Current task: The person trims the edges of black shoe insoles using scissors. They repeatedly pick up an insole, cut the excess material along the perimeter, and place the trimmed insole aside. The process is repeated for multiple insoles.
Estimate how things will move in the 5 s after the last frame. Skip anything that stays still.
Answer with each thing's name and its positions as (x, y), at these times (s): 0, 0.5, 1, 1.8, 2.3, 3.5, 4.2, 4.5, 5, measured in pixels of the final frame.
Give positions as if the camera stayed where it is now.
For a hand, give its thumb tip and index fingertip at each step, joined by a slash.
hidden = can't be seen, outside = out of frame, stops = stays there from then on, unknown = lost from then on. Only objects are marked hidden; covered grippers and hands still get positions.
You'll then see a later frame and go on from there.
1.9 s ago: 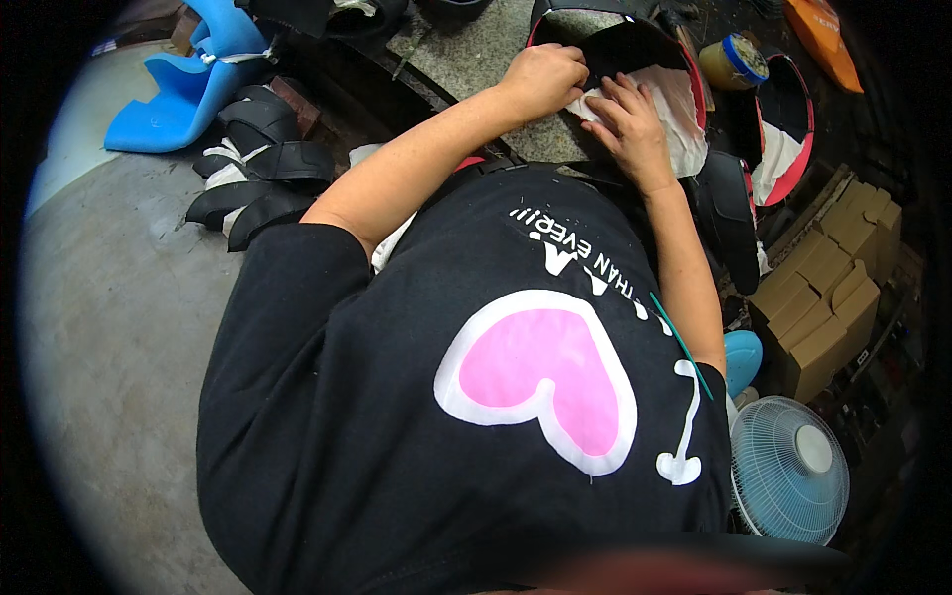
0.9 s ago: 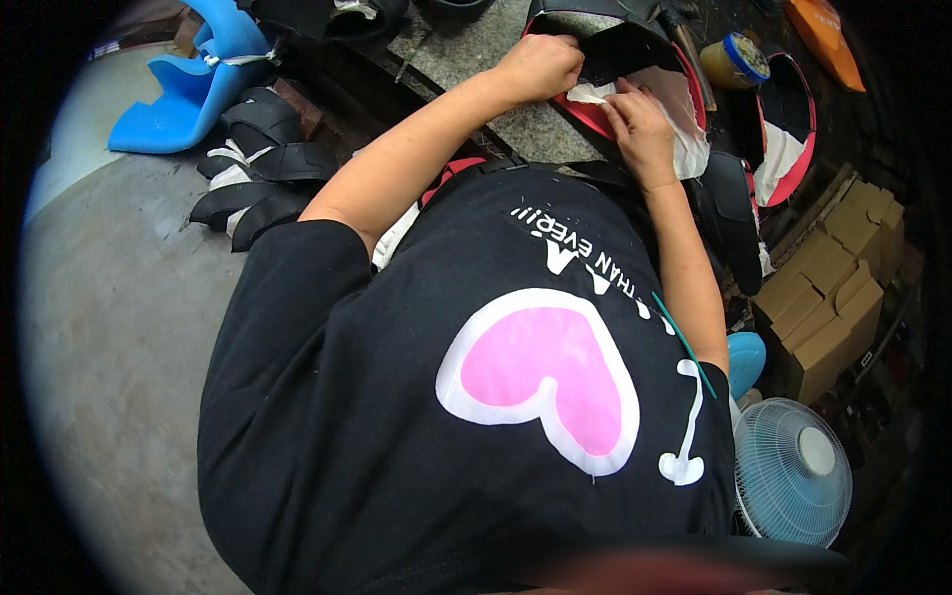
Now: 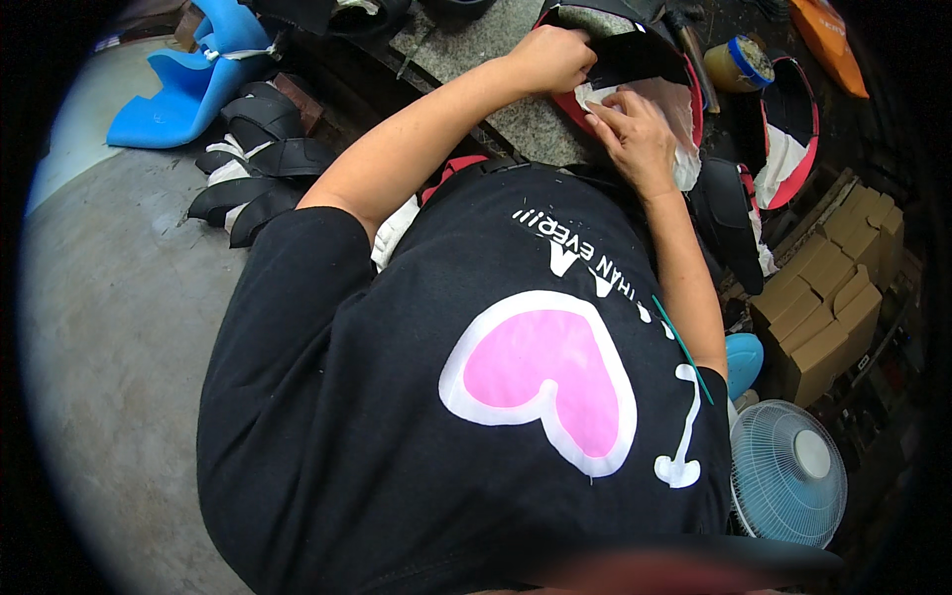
black shoe upper with red trim and white lining: (620, 77) (613, 73) (604, 69) (618, 65) (683, 88) (516, 36) (504, 21) (506, 35) (508, 37)
blue-handled scissors: hidden (676, 72) (676, 72) hidden hidden (656, 68) (660, 125) (663, 135) (662, 145)
left hand: (580, 75)/(578, 68) (574, 71)/(577, 64) (546, 109)/(569, 97) (560, 111)/(600, 81) (583, 67)/(615, 51) (485, 8)/outside outside outside (446, 1)/outside
right hand: (590, 118)/(594, 108) (554, 140)/(558, 121) (605, 109)/(593, 91) (603, 101)/(601, 84) (824, 128)/(724, 95) (669, 107)/(688, 96) (641, 179)/(649, 126) (649, 193)/(651, 152) (646, 200)/(654, 167)

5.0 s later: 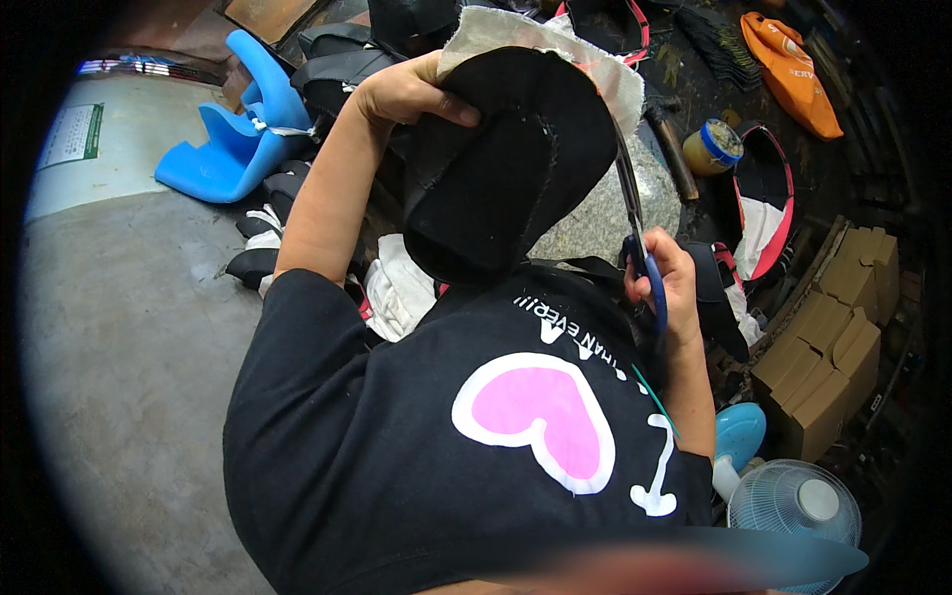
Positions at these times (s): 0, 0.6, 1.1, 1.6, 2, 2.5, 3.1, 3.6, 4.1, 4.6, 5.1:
black shoe upper with red trim and white lining: (509, 156) (501, 181) (491, 196) (482, 204) (486, 207) (488, 211) (495, 214) (510, 217) (503, 227) (515, 235) (514, 241)
blue-handled scissors: (637, 238) (646, 236) (650, 248) (650, 258) (644, 262) (642, 266) (654, 274) (668, 268) (653, 261) stops
left hand: (462, 125)/(505, 85) (484, 153)/(522, 137) (491, 170)/(526, 153) (489, 184)/(542, 167) (491, 189)/(544, 173) (495, 195)/(542, 183) (513, 205)/(553, 200) (539, 214)/(558, 207) (504, 219)/(532, 217) (530, 223)/(604, 157) (534, 228)/(605, 154)
right hand: (620, 286)/(631, 258) (630, 295)/(644, 254) (636, 293)/(655, 267) (637, 298)/(654, 278) (636, 303)/(651, 274) (642, 309)/(646, 290) (641, 302)/(661, 281) (658, 297)/(677, 285) (653, 290)/(668, 281) (650, 290)/(670, 265) (643, 293)/(661, 273)

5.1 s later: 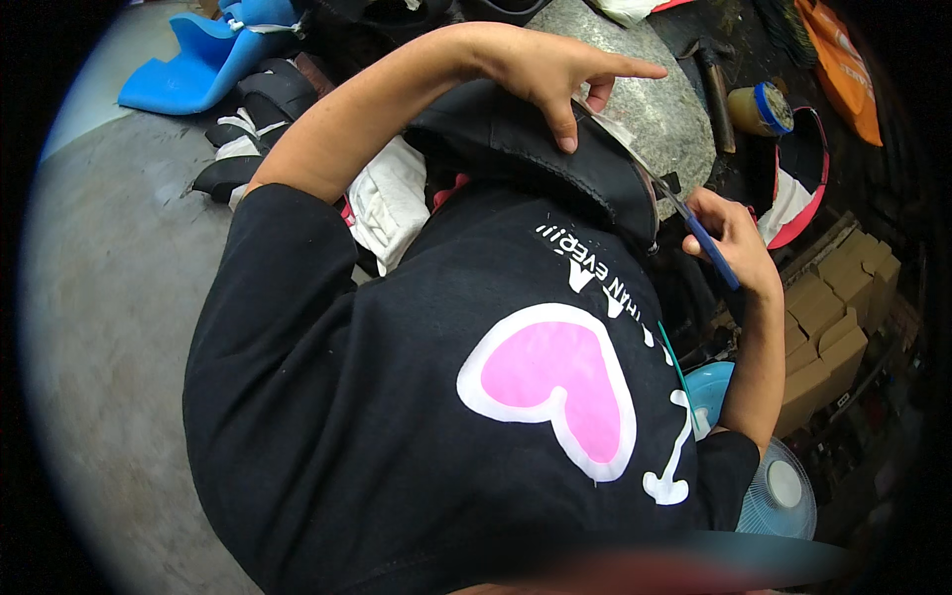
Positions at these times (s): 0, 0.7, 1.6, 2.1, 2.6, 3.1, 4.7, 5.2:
black shoe upper with red trim and white lining: (538, 158) (534, 158) (538, 158) (554, 153) (584, 41) outside hidden hidden
blue-handled scissors: (681, 208) (678, 228) (673, 218) (668, 221) (671, 136) (658, 121) hidden (660, 110)
nested bundle of black shoe uppers: outside outside outside outside outside outside outside (445, 22)
left hand: (565, 147)/(661, 83) (524, 134)/(564, 114) (542, 137)/(562, 124) (545, 138)/(562, 126) outside unknown
right hand: (676, 244)/(693, 225) (673, 267)/(686, 244) (660, 251)/(678, 236) (648, 234)/(682, 215) (657, 132)/(678, 143) (657, 137)/(676, 146) (605, 148)/(624, 121) (487, 49)/(475, 35)

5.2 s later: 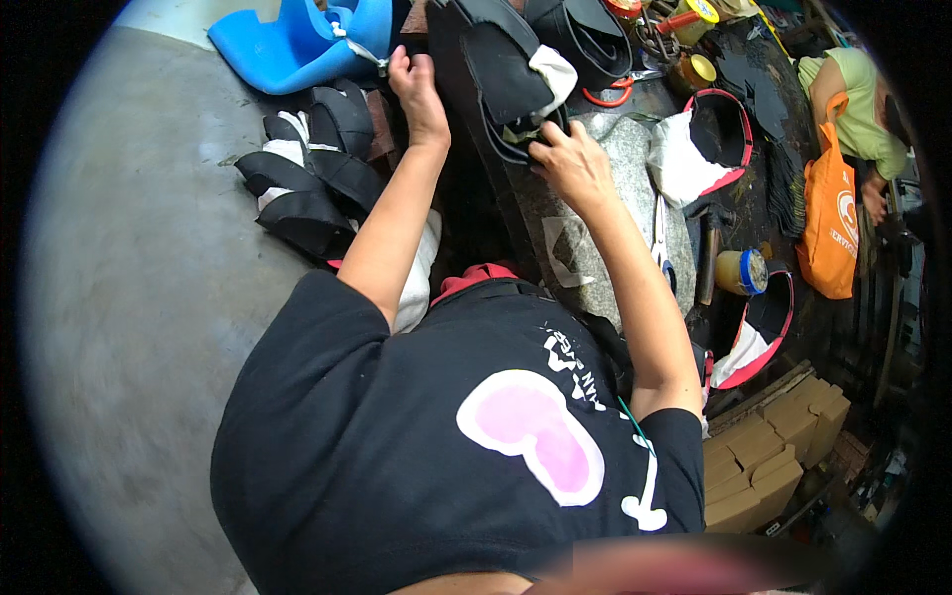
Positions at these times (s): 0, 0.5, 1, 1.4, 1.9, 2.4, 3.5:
white fabric scrap: (562, 253) (562, 253) (562, 253) (562, 253) (562, 253) (562, 253) (535, 268)
stack of black shoe uppers with white cloth: (513, 74) (497, 49) (485, 48) stops
stack of black shoe uppers: (583, 37) (583, 37) (595, 13) outside (626, 35) (650, 56) hidden
black shoe upper with red trim and white lining: (756, 330) (756, 330) (756, 330) (756, 330) (756, 330) (756, 330) (771, 281)
left hand: (428, 60)/(410, 46) (524, 105)/(517, 51) (608, 98)/(628, 59) (630, 63)/(626, 22) (627, 105)/(631, 85) (628, 123)/(638, 83) (501, 250)/(519, 243)
right hand: (542, 169)/(539, 153) (591, 220)/(592, 190) (660, 309)/(668, 295) (665, 326)/(672, 315) (656, 318)/(665, 305) (678, 330)/(688, 334) (757, 311)/(780, 296)

